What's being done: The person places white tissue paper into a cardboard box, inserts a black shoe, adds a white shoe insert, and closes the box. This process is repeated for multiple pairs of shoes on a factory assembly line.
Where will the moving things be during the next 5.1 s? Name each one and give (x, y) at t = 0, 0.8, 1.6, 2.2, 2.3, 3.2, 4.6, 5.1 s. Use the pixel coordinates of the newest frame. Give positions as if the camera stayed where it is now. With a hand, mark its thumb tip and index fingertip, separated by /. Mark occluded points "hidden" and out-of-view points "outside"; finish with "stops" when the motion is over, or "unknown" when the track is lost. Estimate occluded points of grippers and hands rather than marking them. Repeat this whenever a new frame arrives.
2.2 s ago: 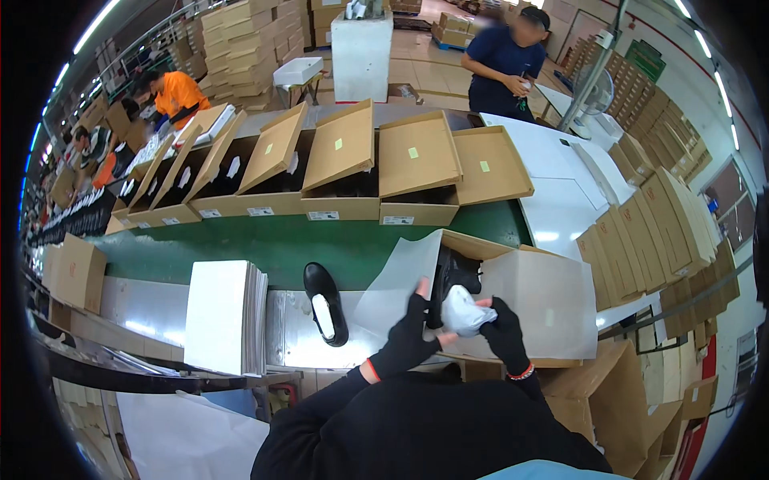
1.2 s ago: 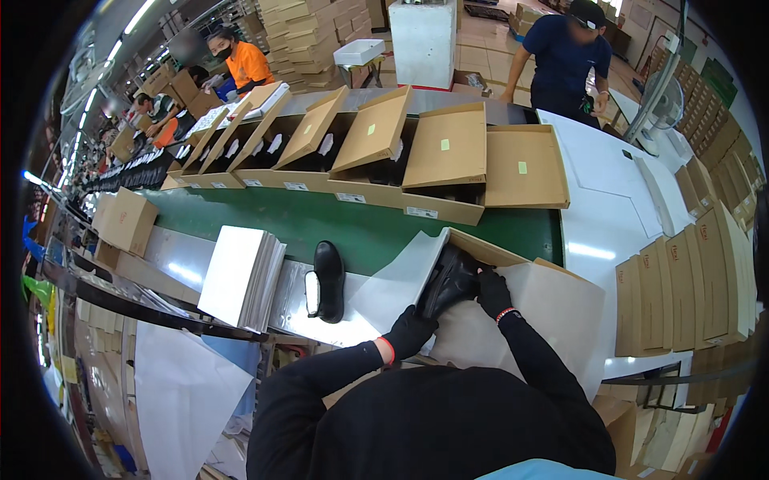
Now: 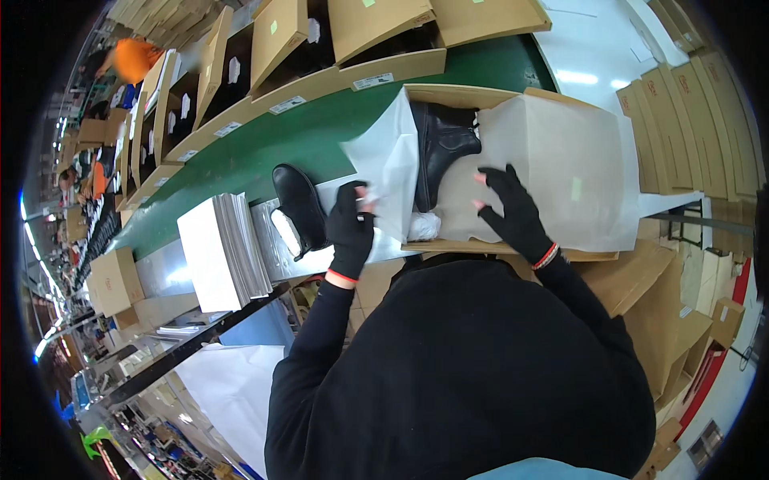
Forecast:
white tissue paper sheet: (481, 180) (508, 168) (524, 165) stops
white card divider sheet: (208, 256) (208, 256) (208, 257) (463, 167) (471, 164) (475, 159) stops
black leather ankle boot: (299, 212) (299, 212) (299, 212) (299, 212) (299, 212) (324, 190) (450, 207) (450, 207)
left hand: (375, 206)/(370, 190) (460, 261)/(454, 224) (191, 258)/(175, 266) (441, 171)/(423, 140) (446, 165)/(428, 133) (327, 191)/(298, 170) (382, 258)/(385, 241) (431, 243)/(430, 222)
right hand: (477, 204)/(476, 174) (462, 185)/(445, 158) (419, 250)/(404, 219) (546, 228)/(555, 196) (551, 236)/(560, 204) (554, 208)/(573, 187) (586, 265)/(597, 262) (616, 280)/(619, 275)

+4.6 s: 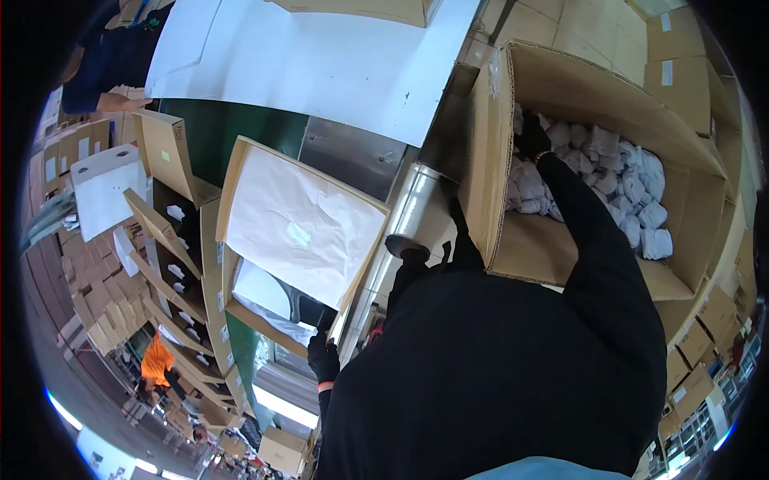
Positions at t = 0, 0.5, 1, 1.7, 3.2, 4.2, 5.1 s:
cardboard shoe box with hinged lid: (288, 252) (288, 252) (288, 252) (288, 252) (288, 252) (283, 279) (259, 125)
white tissue paper sheet: (298, 234) (298, 234) (298, 234) (339, 190) (288, 293) (297, 281) hidden
crumpled white paper wad: hidden (549, 126) (292, 295) (255, 245) hidden hidden hidden
left hand: (332, 341)/(324, 331) (316, 337)/(305, 325) (301, 336)/(258, 310) (261, 254)/(246, 248) (315, 349)/(309, 344) (318, 336)/(308, 325) (309, 312)/(305, 300)
right hand: (510, 133)/(519, 114) (546, 119)/(545, 108) (331, 286)/(319, 270) (381, 202)/(398, 179) (318, 336)/(311, 324) (384, 147)/(394, 127) (370, 111)/(329, 103)

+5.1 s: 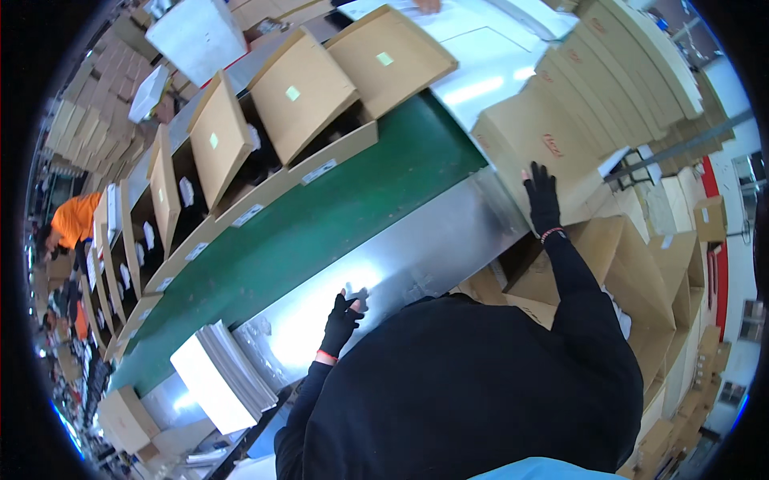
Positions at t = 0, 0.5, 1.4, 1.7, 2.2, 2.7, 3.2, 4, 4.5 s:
cardboard shoe box with hinged lid: (367, 102) (358, 112) (431, 214) (419, 236) (440, 229) (399, 233) stops
pair of black ankle boots: hidden (336, 138) (379, 237) (371, 237) (339, 261) (279, 334) stops
white tissue paper sheet: hidden hidden outside outside outside outside outside outside (308, 479)
left hand: (360, 302)/(348, 290) (336, 181)/(326, 157) (367, 267)/(351, 249) (412, 255)/(385, 229) (303, 303)/(287, 286) (283, 355)/(270, 351) (248, 476)/(249, 473) outside (344, 467)/(337, 453)
right hand: (539, 196)/(527, 172) (441, 242)/(440, 226) (426, 292)/(417, 282) (397, 304)/(391, 297) (415, 303)/(402, 291) (402, 315)/(385, 300) (358, 334)/(339, 322) (342, 363)/(327, 355) (323, 436)/(302, 434)

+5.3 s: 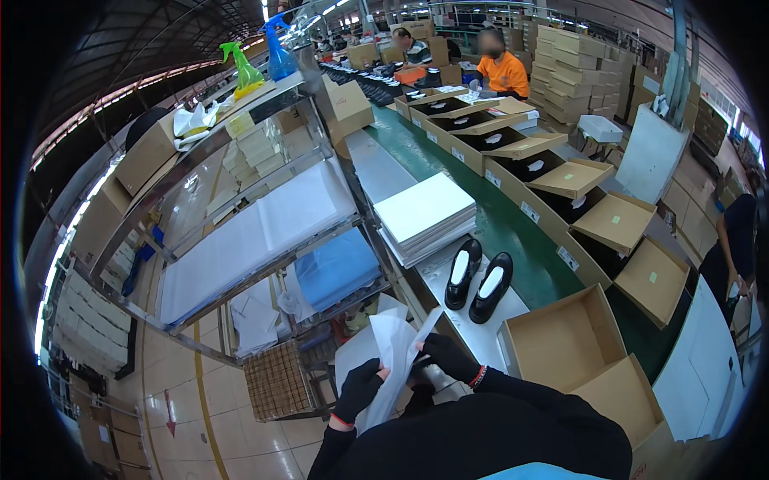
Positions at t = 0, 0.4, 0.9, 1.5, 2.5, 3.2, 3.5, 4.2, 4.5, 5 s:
white tissue paper sheet: (387, 354) (400, 324) (367, 298) (332, 271) (320, 290) (320, 273) (321, 274) (355, 270) (385, 273) (397, 264)
left hand: (384, 372)/(382, 368) (396, 331)/(397, 331) (342, 309)/(343, 310) (300, 291)/(304, 296) (314, 288)/(311, 296) (314, 271)/(321, 276) (312, 274)/(319, 277) (347, 266)/(347, 273) (373, 259)/(378, 274) (390, 252)/(397, 262)
right hand: (418, 345)/(414, 347) (404, 356)/(402, 334) (346, 303)/(361, 299) (314, 314)/(315, 305) (318, 300)/(322, 293) (320, 273)/(327, 281) (325, 269)/(328, 284) (357, 258)/(365, 268) (380, 265)/(382, 272) (409, 241)/(394, 252)

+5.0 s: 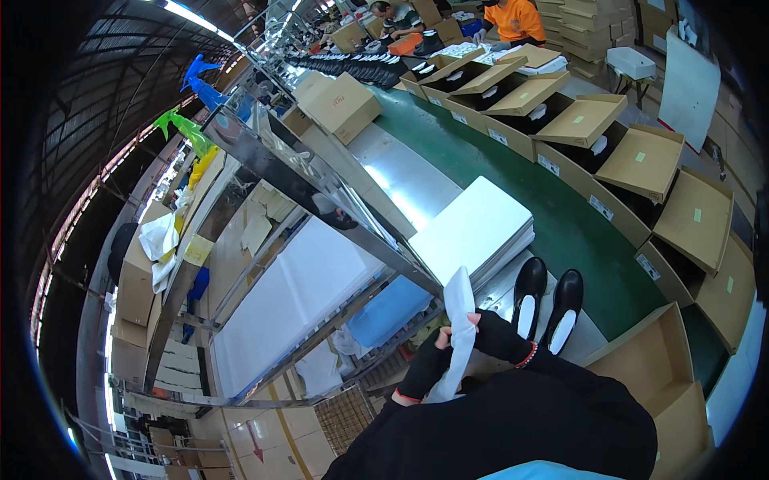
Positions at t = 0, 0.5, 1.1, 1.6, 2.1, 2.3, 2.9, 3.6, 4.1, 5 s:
white tissue paper sheet: (457, 336) (448, 332) (433, 318) (455, 319) (458, 319) (480, 286) (504, 295) (577, 363) (618, 376) (647, 432)
white tissue paper sheet: hidden hidden hidden hidden hidden (381, 346) (318, 382) (317, 266) (371, 338) (371, 338)
left hand: (446, 335)/(457, 340) (438, 328)/(442, 335) (427, 320)/(427, 323) (439, 330)/(443, 335) (431, 333)/(440, 330) (346, 349)/(357, 343) (217, 334)/(220, 324) (328, 173)/(340, 166) (296, 284)/(280, 249) (643, 287)/(651, 256)
right hand: (468, 317)/(451, 328) (475, 300)/(464, 305) (452, 339)/(454, 332) (460, 335)/(458, 328) (462, 332)/(470, 329) (530, 271)/(529, 263) (594, 227)/(589, 213) (690, 429)/(699, 432) unknown

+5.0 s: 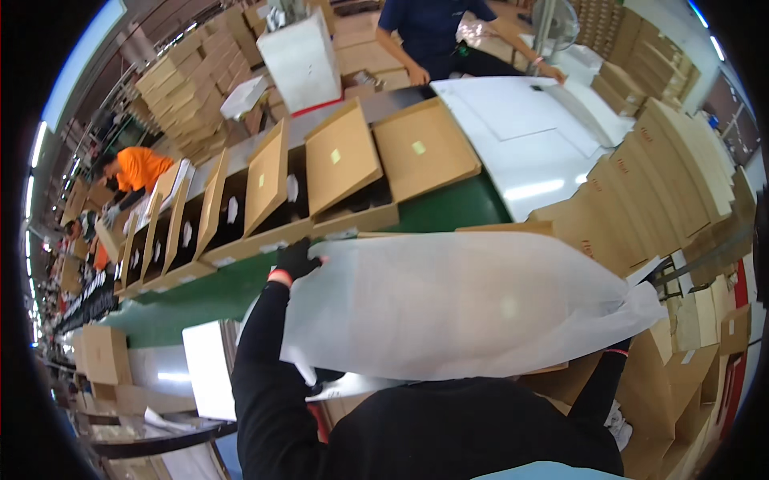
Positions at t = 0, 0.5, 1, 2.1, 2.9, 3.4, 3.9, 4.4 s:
white tissue paper sheet: (463, 306) (466, 297) (477, 297) (470, 293) (448, 306) (452, 303) (455, 301) (462, 297)
left hand: (321, 261)/(306, 236) (342, 193)/(322, 162) (440, 165)/(410, 127) (416, 193)/(391, 151) (316, 316)/(297, 296) (369, 322)/(346, 300) (366, 318)/(348, 301) (369, 315)/(361, 299)
right hand: (624, 292)/(630, 284) (635, 289)/(638, 282) (636, 301)/(637, 284) (635, 308)/(639, 292) (426, 322)/(427, 280) (589, 156)/(560, 122) (403, 223)/(409, 190) (408, 202)/(409, 167)

